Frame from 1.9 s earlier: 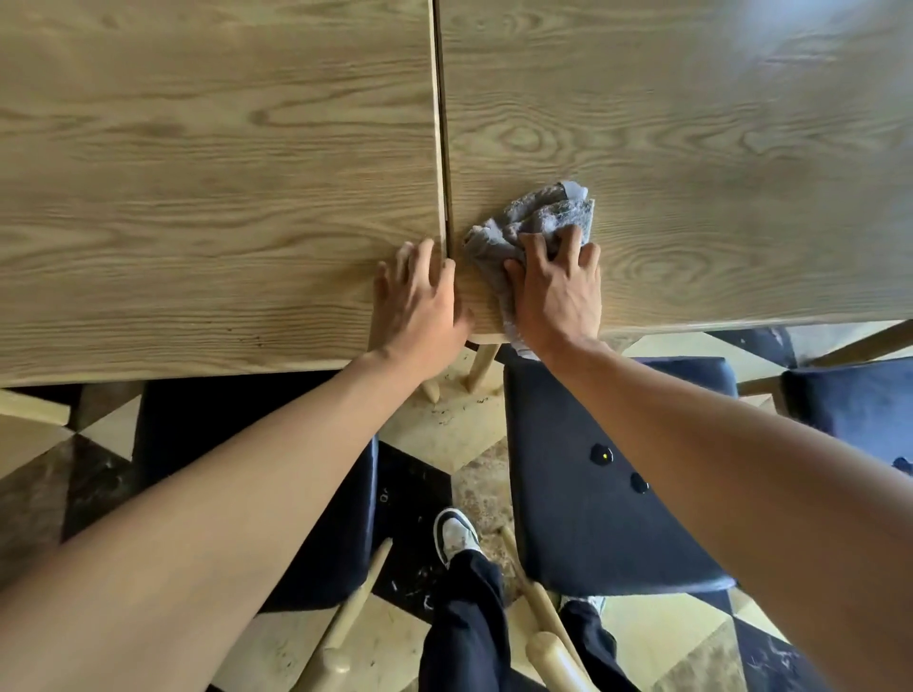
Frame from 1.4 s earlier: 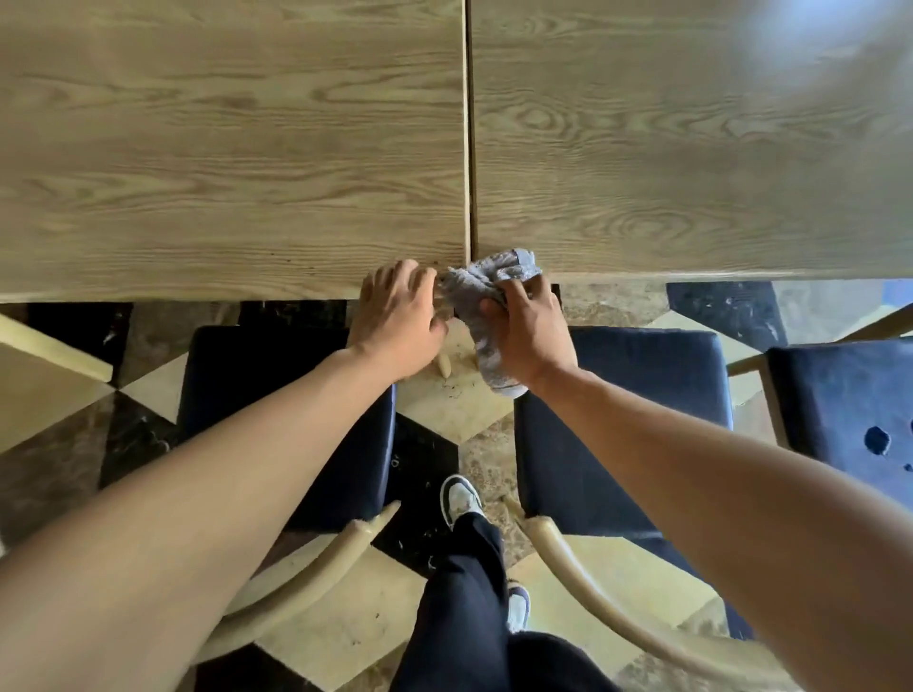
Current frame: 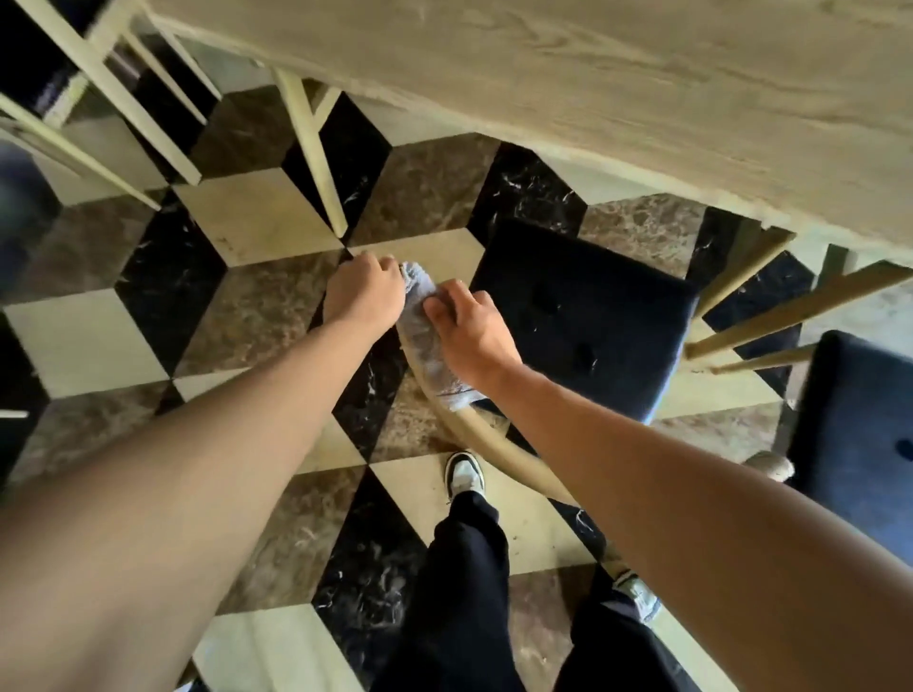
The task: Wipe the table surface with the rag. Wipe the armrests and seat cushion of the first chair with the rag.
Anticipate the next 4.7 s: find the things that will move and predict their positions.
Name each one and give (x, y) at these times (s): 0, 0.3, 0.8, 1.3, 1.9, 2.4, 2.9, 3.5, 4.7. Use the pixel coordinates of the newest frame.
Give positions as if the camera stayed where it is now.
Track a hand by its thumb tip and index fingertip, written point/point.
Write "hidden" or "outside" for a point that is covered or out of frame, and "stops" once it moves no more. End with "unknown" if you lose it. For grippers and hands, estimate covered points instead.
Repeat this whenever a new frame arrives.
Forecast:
grey cloth rag: (428, 337) (401, 323) (441, 387) (702, 495) (649, 474) (548, 471) (400, 316) (497, 370) (669, 333)
left hand: (379, 260)/(375, 273) (364, 251)/(380, 302) (473, 288)/(453, 279) (567, 412)/(540, 441) (548, 425)/(538, 428) (391, 334)/(393, 296) (351, 299)/(380, 281) (474, 283)/(470, 289) (576, 354)/(575, 359)
right hand: (431, 296)/(432, 299) (388, 317)/(413, 292) (431, 412)/(452, 369) (694, 506)/(700, 460) (639, 486)/(652, 473) (539, 497)/(564, 451) (385, 313)/(426, 317) (498, 350)/(516, 352) (665, 360)/(661, 340)

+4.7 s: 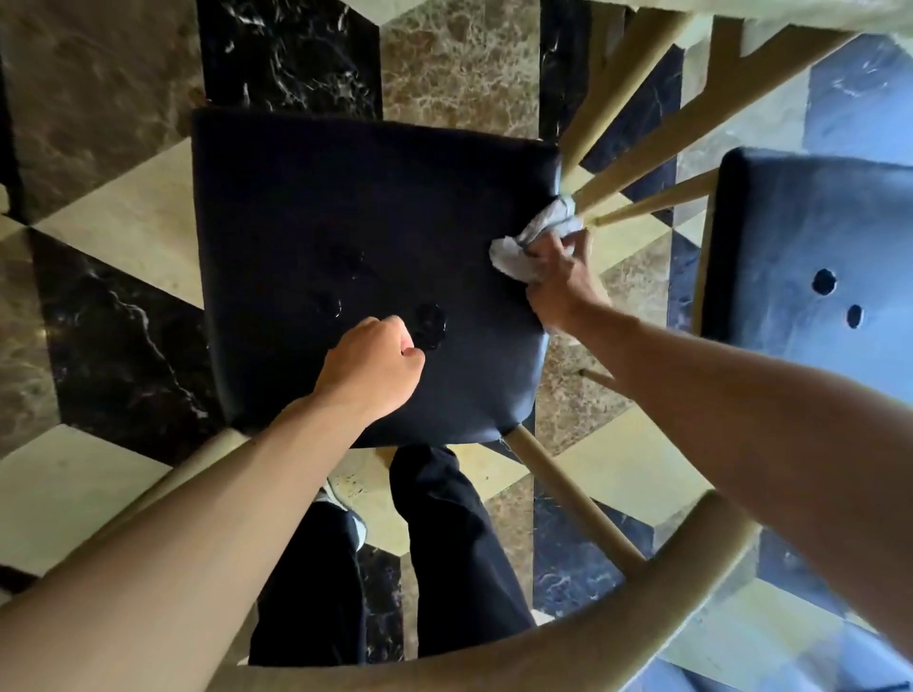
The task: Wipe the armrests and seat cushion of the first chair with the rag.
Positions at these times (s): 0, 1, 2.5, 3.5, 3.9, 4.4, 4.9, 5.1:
grey cloth rag: (536, 240) (488, 156) (504, 348) (397, 167) (453, 173) (275, 299) (435, 233) (417, 186)
left hand: (407, 349)/(409, 358) (370, 375)/(363, 381) (324, 418)/(316, 412) (229, 337)/(224, 358) (216, 283)/(224, 302) (137, 255)/(143, 263) (178, 267)/(185, 287) (179, 262)/(188, 283)
right hand: (540, 285)/(529, 253) (478, 200)/(479, 164) (489, 379)/(504, 334) (406, 202)/(399, 163) (439, 153)/(463, 126) (236, 352)/(216, 302) (449, 276)/(433, 229) (390, 209)/(408, 160)

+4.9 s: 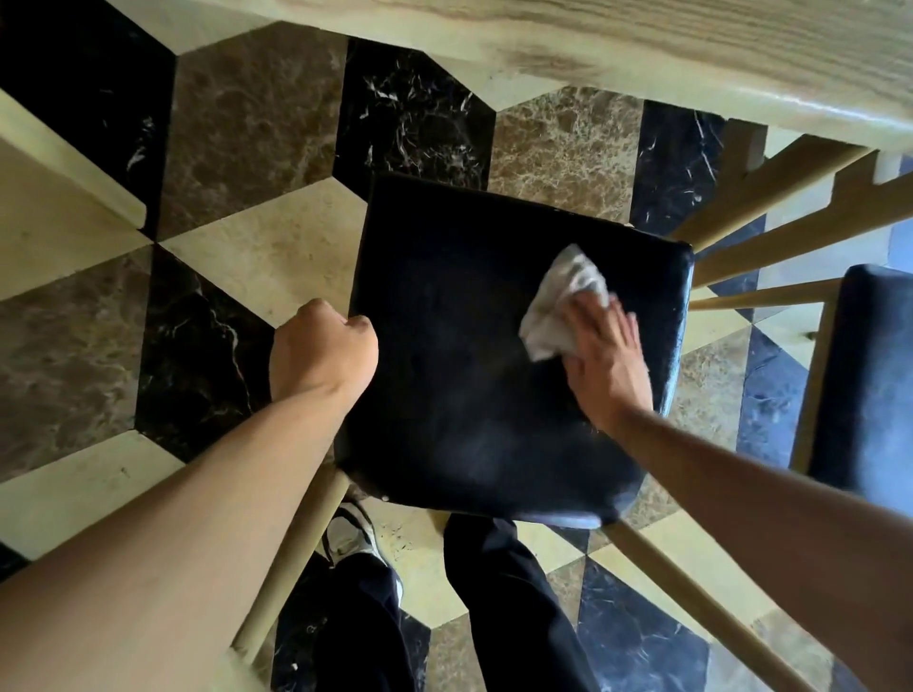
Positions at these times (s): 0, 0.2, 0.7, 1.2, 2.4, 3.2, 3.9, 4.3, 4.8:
grey cloth rag: (565, 307) (556, 261) (432, 489) (383, 289) (398, 438) (663, 344) (656, 507) (783, 467) outside
left hand: (354, 313)/(353, 331) (356, 308)/(354, 327) (349, 312)/(357, 332) (372, 347)/(364, 372) (385, 385)/(378, 403) (521, 345)/(524, 357) (604, 417)/(598, 430) (690, 485)/(676, 495) outside
right hand: (573, 349)/(564, 303) (526, 279)/(550, 237) (433, 524)/(388, 513) (387, 327)/(363, 280) (345, 467)/(354, 425) (678, 325)/(688, 316) (648, 504)/(659, 507) (780, 445)/(788, 453) outside

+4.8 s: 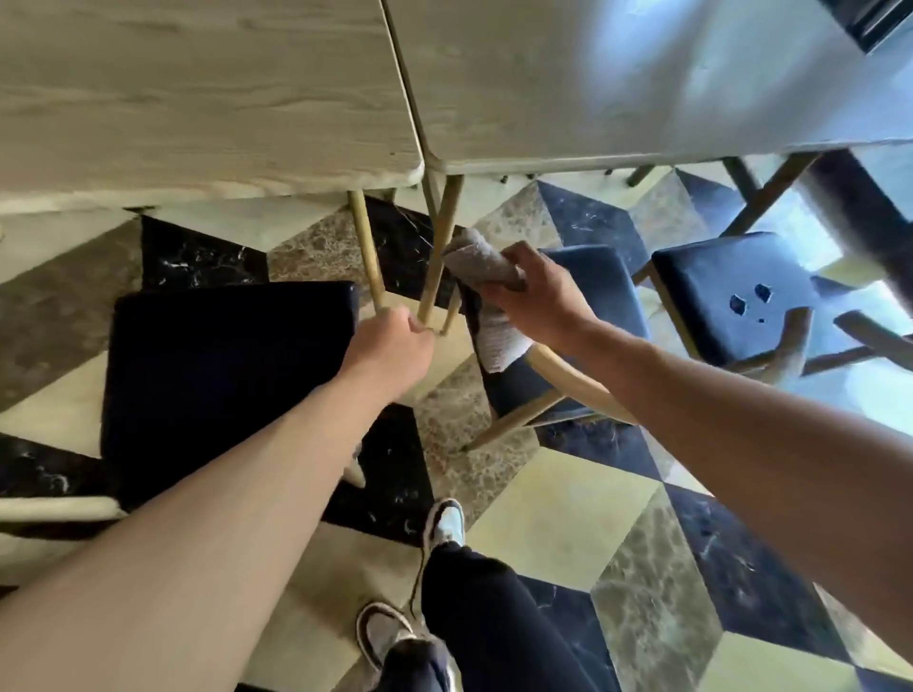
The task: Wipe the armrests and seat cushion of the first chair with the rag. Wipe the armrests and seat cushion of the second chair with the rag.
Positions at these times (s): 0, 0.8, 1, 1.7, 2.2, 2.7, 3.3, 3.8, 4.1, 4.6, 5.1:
grey cloth rag: (491, 293) (704, 416) (777, 369) (777, 333) (672, 407) (521, 357) (727, 411) (785, 328) (743, 335) (679, 317) (619, 245)
left hand: (427, 326)/(423, 334) (621, 350)/(612, 359) (680, 362)/(675, 380) (671, 370)/(672, 386) (634, 334)/(629, 345) (474, 345)/(484, 364) (657, 313)/(654, 338) (681, 363)/(672, 376) (661, 350)/(658, 362) (601, 308)/(604, 321) (609, 270)/(608, 284)
right hand: (483, 289)/(495, 267) (727, 435)/(715, 403) (788, 361)/(775, 355) (775, 325)/(778, 307) (664, 426)/(665, 392) (505, 330)/(512, 325) (742, 420)/(716, 391) (774, 318)/(771, 312) (717, 325)/(723, 326) (663, 315)/(650, 301) (616, 246)/(609, 233)

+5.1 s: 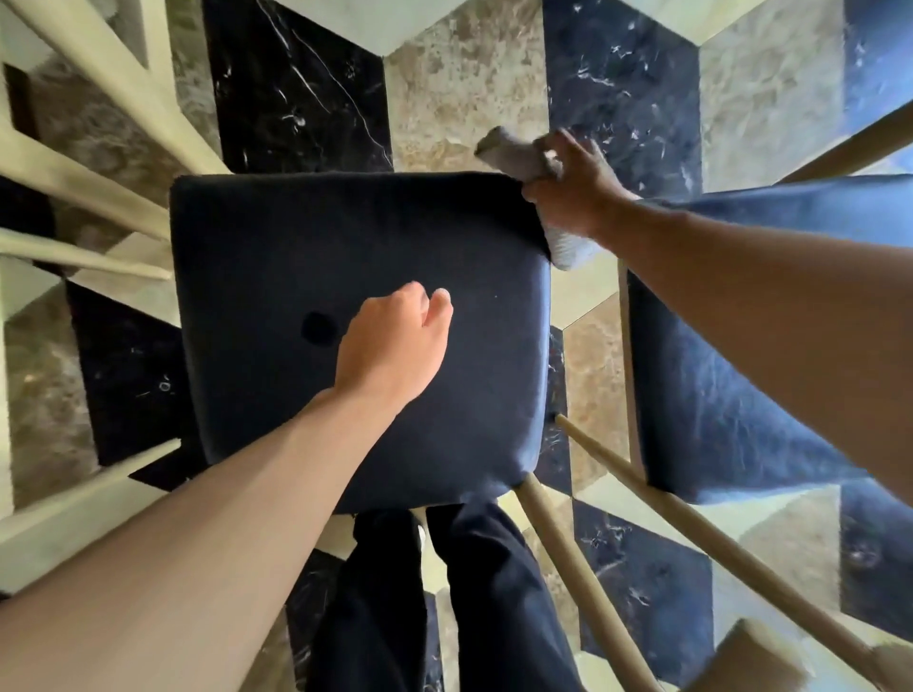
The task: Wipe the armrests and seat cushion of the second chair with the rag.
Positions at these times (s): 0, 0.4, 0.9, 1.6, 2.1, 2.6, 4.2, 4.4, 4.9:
grey cloth rag: (542, 188) (511, 309) (504, 450) (453, 176) (474, 426) (511, 445) (203, 311) (217, 240) (204, 244)
left hand: (436, 285)/(412, 329) (439, 313)/(422, 357) (408, 373)/(393, 409) (343, 360)/(327, 394) (265, 450)/(249, 430) (248, 478)/(233, 438) (123, 384)/(108, 410) (138, 400)/(117, 427) (150, 401)/(115, 436)
right hand: (529, 191)/(531, 151) (495, 345)/(512, 308) (520, 488)/(489, 457) (428, 184)/(433, 158) (508, 486)/(471, 447) (505, 464)/(509, 424) (162, 295)/(158, 276) (165, 205)/(180, 172) (187, 276)/(176, 253)

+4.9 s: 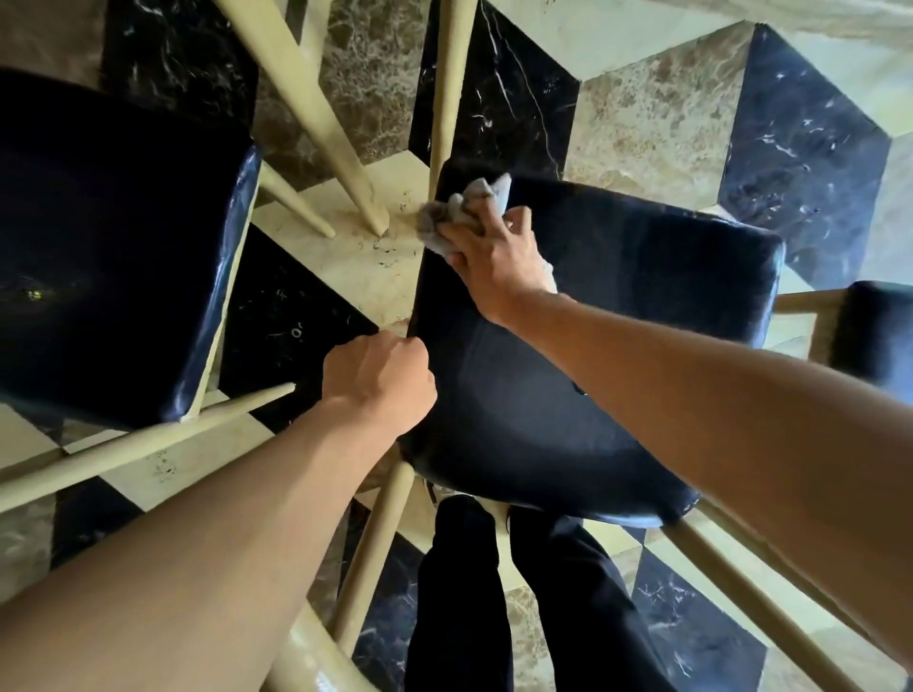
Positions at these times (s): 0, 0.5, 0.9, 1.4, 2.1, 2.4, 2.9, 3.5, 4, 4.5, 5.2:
grey cloth rag: (474, 225) (474, 444) (562, 444) (605, 297) (582, 223) (522, 344) (540, 402) (643, 237) (486, 211) (475, 336) (630, 467)
left hand: (421, 355)/(403, 380) (435, 365)/(417, 387) (449, 386)/(436, 410) (484, 409)/(479, 419) (454, 420)/(454, 407) (442, 426)/(452, 402) (434, 435)/(446, 446) (461, 415)/(464, 418) (397, 377)/(400, 395) (363, 343)/(362, 359) (493, 397)/(490, 414)
right hand: (452, 250)/(442, 226) (448, 480)/(423, 453) (561, 468)/(526, 454) (610, 328)/(575, 303) (559, 205)/(568, 169) (492, 365)/(478, 332) (544, 414)/(505, 410) (648, 191)/(648, 183) (456, 176)/(460, 156) (394, 376)/(388, 350) (658, 531)/(632, 534)

